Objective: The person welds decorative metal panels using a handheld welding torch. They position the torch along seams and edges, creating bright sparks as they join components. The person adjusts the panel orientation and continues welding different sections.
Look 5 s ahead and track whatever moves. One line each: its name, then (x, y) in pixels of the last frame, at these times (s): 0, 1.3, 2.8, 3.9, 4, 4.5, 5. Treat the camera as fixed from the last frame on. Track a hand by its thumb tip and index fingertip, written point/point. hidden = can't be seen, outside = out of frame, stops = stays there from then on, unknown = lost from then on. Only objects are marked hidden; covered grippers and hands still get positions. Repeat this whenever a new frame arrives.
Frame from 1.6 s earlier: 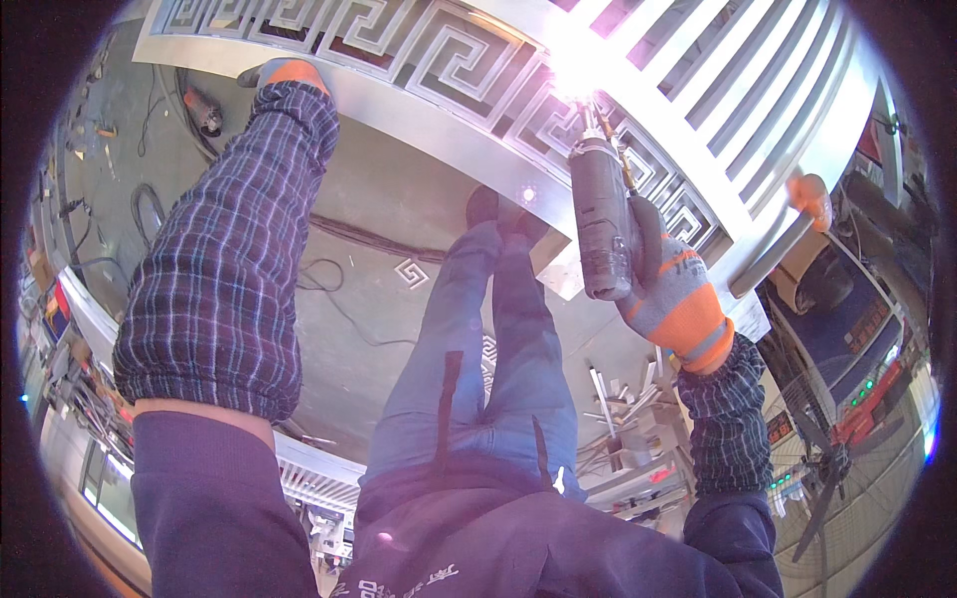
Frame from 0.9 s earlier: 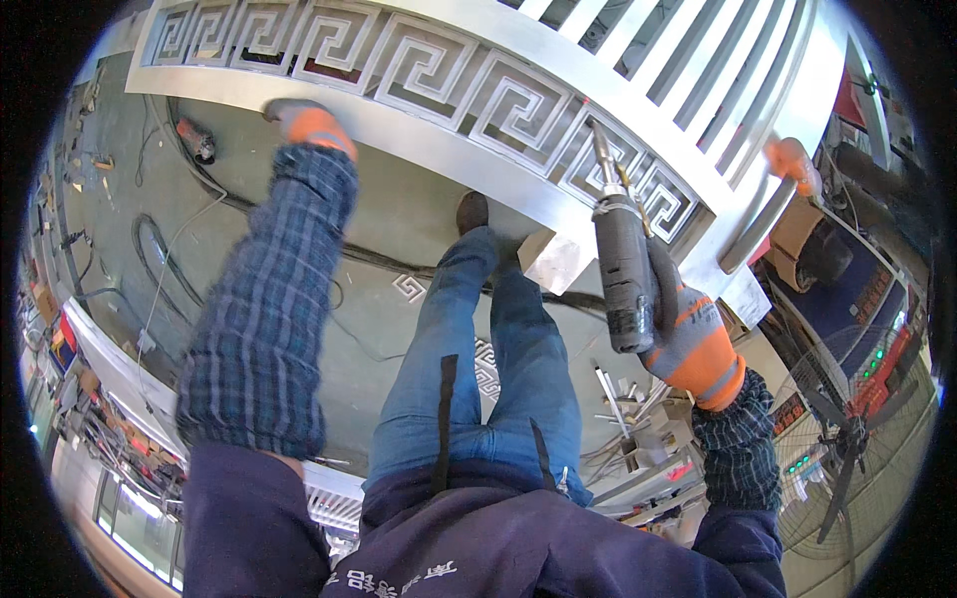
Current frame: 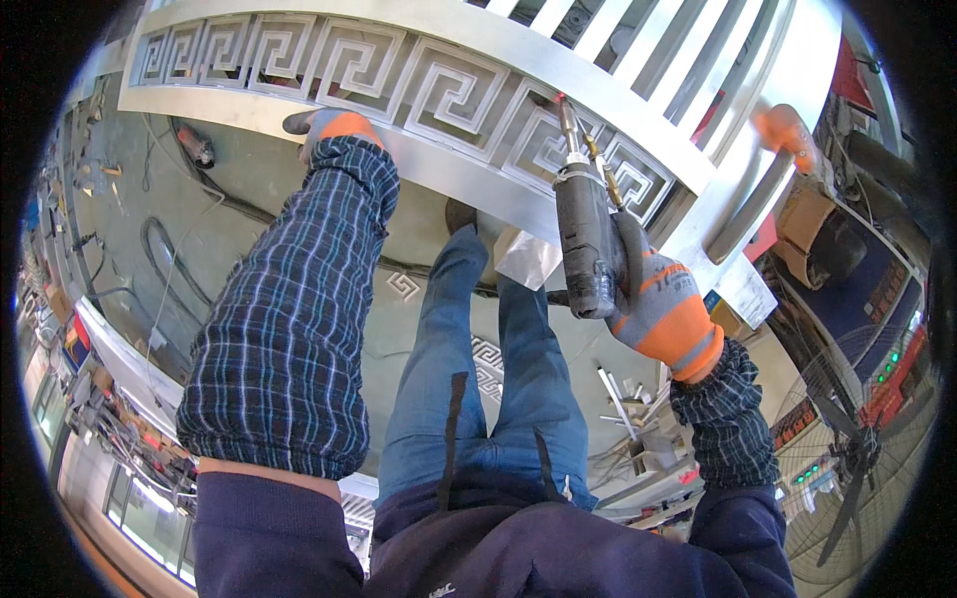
handheld welding torch: (585, 235) (603, 268) (646, 281) (717, 220) (706, 215) (673, 204) (668, 203)
green-sleeved welding cable: (404, 268) (404, 268) hidden (712, 384) (711, 375) (722, 392) (716, 381)
right hand: (603, 301)/(620, 262) (620, 332)/(632, 277) (645, 342)/(668, 281) (732, 291)/(703, 261) (725, 279)/(697, 258) (693, 256)/(658, 230) (690, 255)/(654, 233)

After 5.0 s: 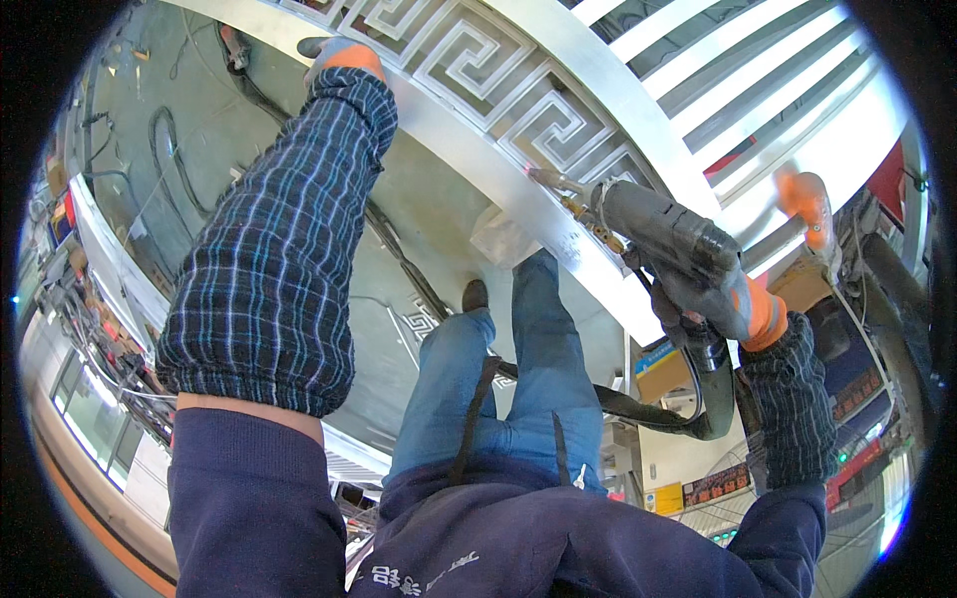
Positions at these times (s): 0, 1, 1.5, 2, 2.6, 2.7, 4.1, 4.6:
handheld welding torch: (661, 226) (662, 232) (726, 281) (736, 293) (693, 184) (674, 179) (647, 178) (637, 166)
green-sleeved welding cable: (658, 419) (667, 417) (675, 434) (503, 457) (271, 190) (249, 161) (269, 11) (266, 12)
left hand: (357, 87)/(348, 64) (353, 82)/(336, 65) (353, 86)/(344, 69) (325, 81)/(349, 74) (356, 229)/(396, 177) (334, 183)/(378, 131) (411, 32)/(435, 24) (402, 24)/(429, 16)
right hand: (666, 285)/(637, 252) (672, 296)/(646, 266) (718, 356)/(710, 296) (655, 382)/(666, 317) (642, 184)/(680, 210) (620, 156)/(653, 189) (634, 126)/(617, 132) (622, 112)/(604, 125)

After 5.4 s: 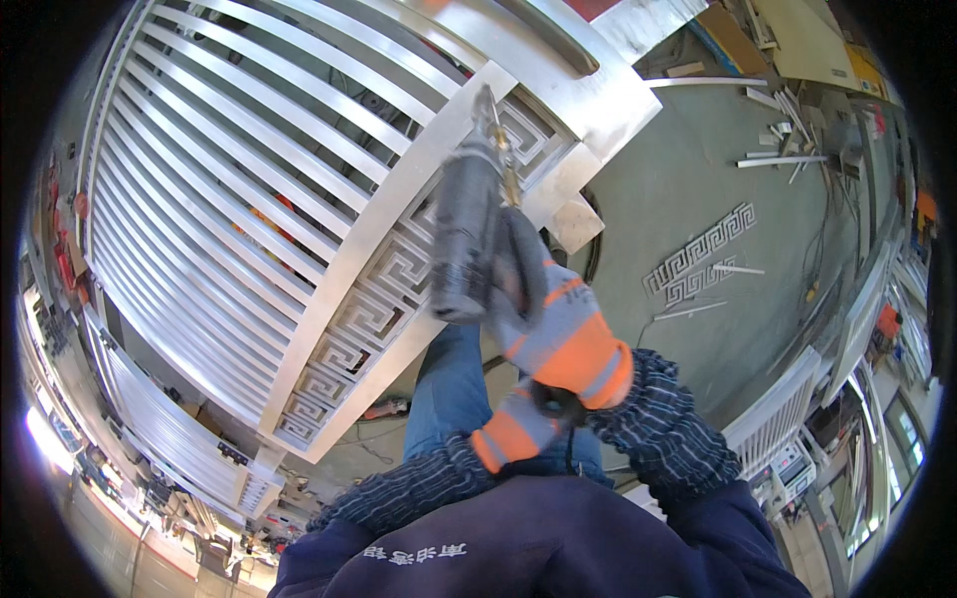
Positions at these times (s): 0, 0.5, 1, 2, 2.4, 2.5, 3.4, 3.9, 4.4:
handheld welding torch: (468, 221) (546, 218) (561, 213) (555, 195) (560, 200) (558, 201) (680, 261) (763, 145) (727, 100)
green-sleeved welding cable: (556, 404) (672, 187) (712, 212) (706, 209) (708, 209) (707, 208) (763, 201) (818, 276) (814, 198)
left hand: (579, 416)/(567, 369) (424, 172)/(378, 154) (422, 173)/(380, 158) (422, 173)/(380, 158) (423, 173)/(378, 157) (420, 173)/(379, 157) (419, 155)/(371, 142) outside/(430, 5) (484, 17)/(421, 39)
right hand: (485, 295)/(511, 218) (571, 271)/(585, 218) (588, 257)/(592, 213) (586, 239)/(588, 192) (591, 241)/(593, 196) (592, 242)/(592, 197) (697, 323)/(702, 258) (771, 195)/(761, 169) (749, 128)/(722, 119)

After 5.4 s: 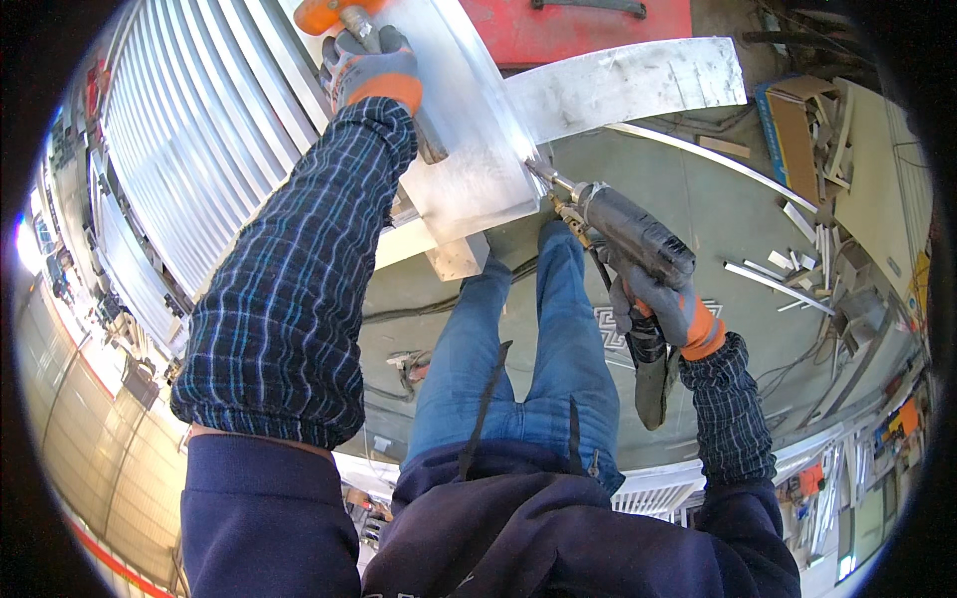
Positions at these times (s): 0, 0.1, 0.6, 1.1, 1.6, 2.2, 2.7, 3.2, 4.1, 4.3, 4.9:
handheld welding torch: (631, 230) (632, 231) (632, 230) (629, 244) (632, 249) (632, 260) (657, 144) outside outside outside (556, 11)
green-sleeved welding cable: (650, 396) (651, 396) (659, 395) (665, 406) (670, 402) (671, 406) (675, 364) (633, 268) (638, 259) (639, 266) (644, 276)
left hand: (401, 47)/(357, 52) (395, 45)/(358, 52) (394, 53)/(366, 56) (390, 39)/(342, 38) (387, 55)/(358, 56) (382, 69)/(367, 68) (395, 60)/(357, 67) (396, 52)/(346, 49) (396, 50)/(346, 49) (393, 46)/(343, 47) (401, 52)/(349, 46)
right hand: (627, 277)/(610, 251) (627, 280)/(609, 249) (630, 282)/(614, 252) (628, 285)/(612, 259) (635, 294)/(621, 284) (632, 307)/(625, 305) (655, 200)/(642, 202) (563, 30)/(552, 62) (553, 23)/(552, 56) (560, 32)/(560, 70) (567, 47)/(578, 87)

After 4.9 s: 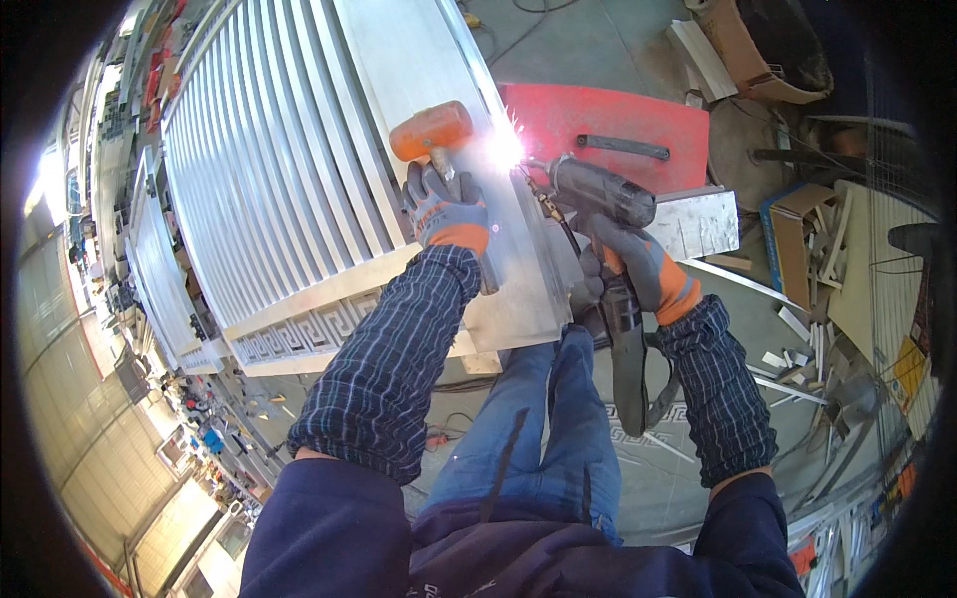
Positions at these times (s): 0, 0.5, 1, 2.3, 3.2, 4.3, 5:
handheld welding torch: (598, 190) (610, 207) outside outside outside hidden hidden
green-sleeved welding cable: (630, 401) (638, 412) (601, 197) (565, 93) (588, 101) hidden outside
left hand: (468, 184)/(424, 165) (438, 178)/(403, 166) outside outside stops
right hand: (601, 225)/(603, 255) (613, 248)/(607, 260) outside/(566, 25) outside/(504, 25) (516, 8)/(511, 36) unknown

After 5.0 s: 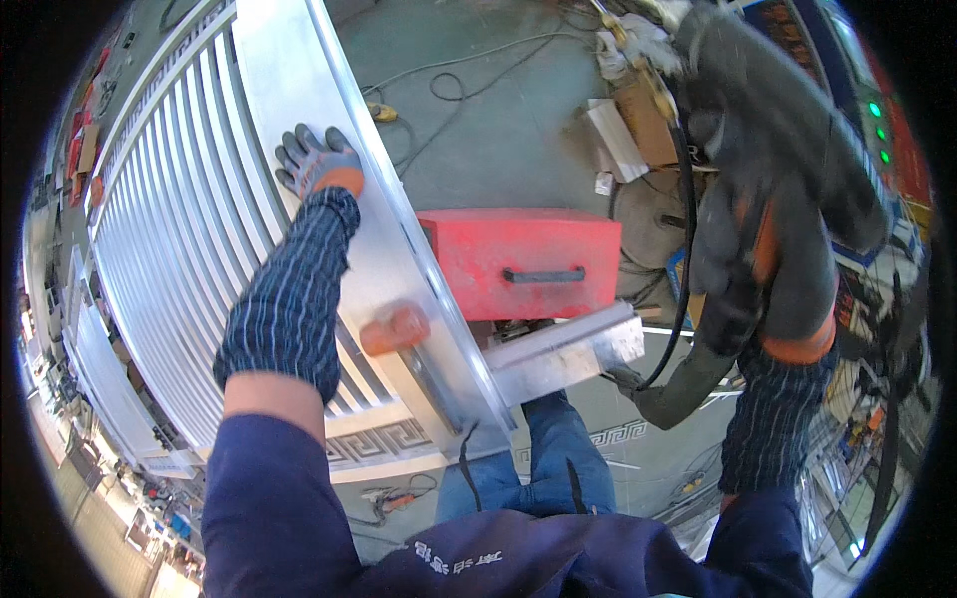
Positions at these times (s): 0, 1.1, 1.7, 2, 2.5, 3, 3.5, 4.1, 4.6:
handheld welding torch: (770, 112) hidden hidden hidden hidden hidden (829, 184) outside outside
green-sleeved welding cable: (680, 389) (701, 565) (701, 584) (680, 461) outside outside outside (483, 317) (398, 38)
left hand: (335, 133)/(296, 125) (619, 460)/(577, 430) (618, 461)/(608, 444) (529, 518)/(518, 501) outside outside outside (290, 483)/(277, 456) (273, 52)/(238, 78)
right hand: (799, 163)/(735, 185) outside unknown

